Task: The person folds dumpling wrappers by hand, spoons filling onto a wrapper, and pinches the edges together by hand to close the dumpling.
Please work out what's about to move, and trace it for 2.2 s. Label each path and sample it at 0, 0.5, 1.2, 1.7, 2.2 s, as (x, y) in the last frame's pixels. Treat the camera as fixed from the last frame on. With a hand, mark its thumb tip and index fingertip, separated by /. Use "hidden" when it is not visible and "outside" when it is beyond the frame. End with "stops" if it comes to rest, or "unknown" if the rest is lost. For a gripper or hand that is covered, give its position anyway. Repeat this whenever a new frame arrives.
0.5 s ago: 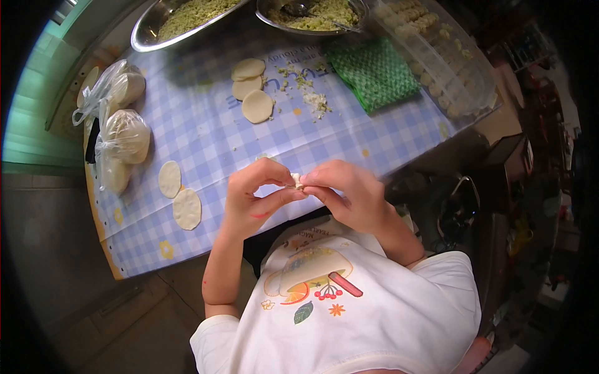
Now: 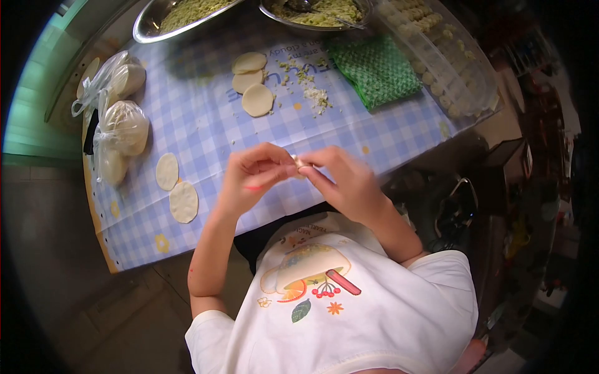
small folded dumpling: (299, 166) (290, 160) (300, 180) (310, 185) (310, 187)
left hand: (290, 168)/(288, 163) (283, 157)/(281, 156) (292, 190)/(295, 176) (304, 188)/(304, 176) (305, 183)/(309, 167)
right hand: (310, 175)/(308, 159) (309, 174)/(300, 164) (312, 188)/(313, 181) (316, 185)/(317, 178) (307, 178)/(319, 163)

